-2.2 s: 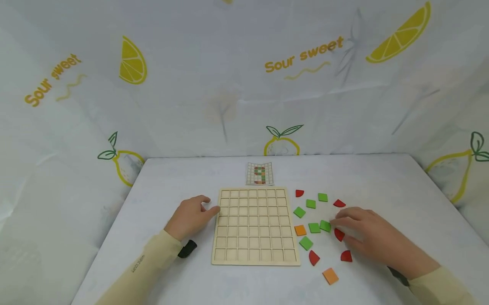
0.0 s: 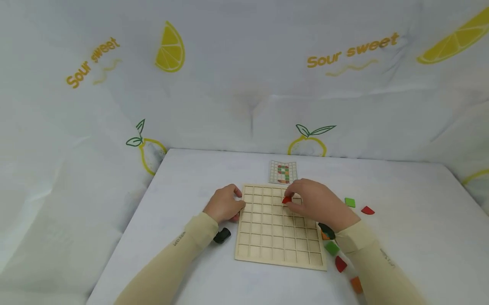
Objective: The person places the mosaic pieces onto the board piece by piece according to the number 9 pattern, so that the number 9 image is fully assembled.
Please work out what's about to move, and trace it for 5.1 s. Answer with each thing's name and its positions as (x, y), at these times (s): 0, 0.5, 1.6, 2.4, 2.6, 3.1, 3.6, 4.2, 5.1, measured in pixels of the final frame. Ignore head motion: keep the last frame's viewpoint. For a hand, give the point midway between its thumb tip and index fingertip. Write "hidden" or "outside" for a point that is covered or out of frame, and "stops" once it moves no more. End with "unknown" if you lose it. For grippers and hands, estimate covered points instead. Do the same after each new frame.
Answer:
red quarter-circle tile: (287, 200) (270, 196) (267, 199) stops
right hand: (294, 204) (275, 200) (274, 202) (273, 202) (274, 202) (316, 196) (355, 202) (358, 204) (353, 203)

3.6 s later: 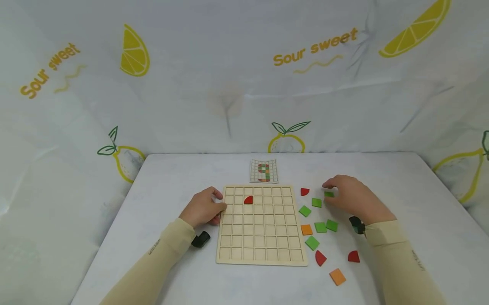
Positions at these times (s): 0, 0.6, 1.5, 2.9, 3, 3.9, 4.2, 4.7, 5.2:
green square tile: (329, 195) (329, 194) (325, 195) (258, 199) stops
right hand: (332, 195) (335, 197) (331, 197) (264, 201) (264, 201) (265, 202) (265, 202) (264, 201) (270, 200)

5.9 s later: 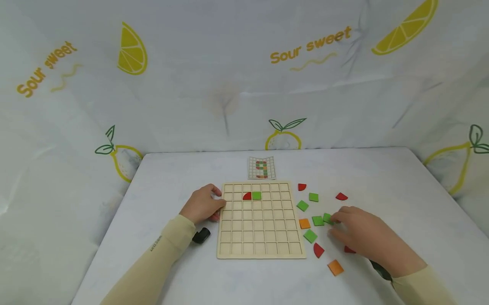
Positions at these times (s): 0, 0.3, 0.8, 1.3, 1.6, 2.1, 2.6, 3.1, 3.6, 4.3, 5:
red quarter-circle tile: (349, 249) (349, 249) (351, 249) (346, 248) (346, 245) (341, 246) (341, 246) (338, 245) (331, 238) (283, 198) (266, 194)
right hand: (337, 232) (354, 249) (362, 258) (355, 255) (355, 252) (345, 253) (358, 259) (348, 256) (339, 244) (291, 205) (273, 198)

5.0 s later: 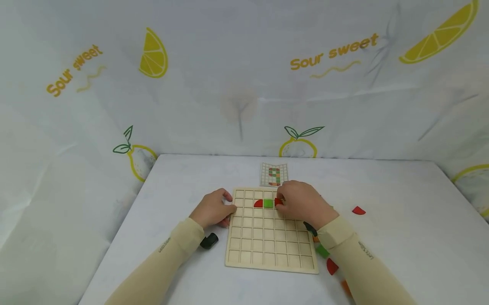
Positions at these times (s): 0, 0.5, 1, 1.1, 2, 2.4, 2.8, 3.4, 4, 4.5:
green square tile: (329, 208) (329, 208) (329, 208) (329, 208) (328, 207) (329, 207) (329, 207) (321, 206) (264, 206) (257, 211)
right hand: (286, 207) (286, 208) (287, 207) (290, 205) (334, 210) (334, 212) (334, 212) (326, 211) (271, 212) (265, 215)

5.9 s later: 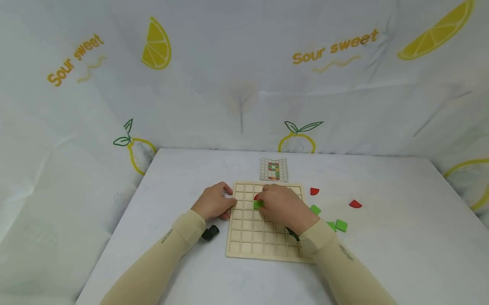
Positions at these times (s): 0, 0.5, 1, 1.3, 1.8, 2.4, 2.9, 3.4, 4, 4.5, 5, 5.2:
green square tile: (342, 225) (342, 225) (342, 224) (342, 224) (341, 223) (311, 205) (283, 202) (280, 205) stops
right hand: (269, 208) (312, 220) (349, 232) (350, 232) (349, 230) (318, 212) (290, 205) (288, 208) stops

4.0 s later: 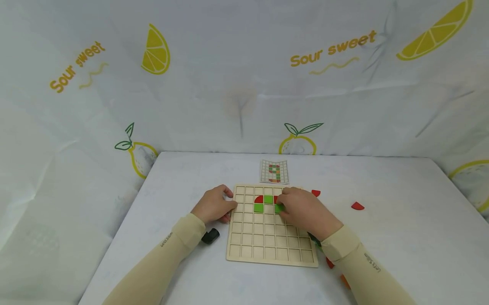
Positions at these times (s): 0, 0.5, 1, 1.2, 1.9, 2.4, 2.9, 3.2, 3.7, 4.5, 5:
red quarter-circle tile: (358, 206) (358, 206) (358, 206) (358, 206) (358, 206) (358, 206) (361, 207) (363, 207) (373, 209) (364, 210) (326, 202)
right hand: (287, 212) (288, 212) (287, 211) (287, 212) (288, 211) (310, 208) (351, 209) (364, 213) (377, 215) (371, 216) (330, 207)

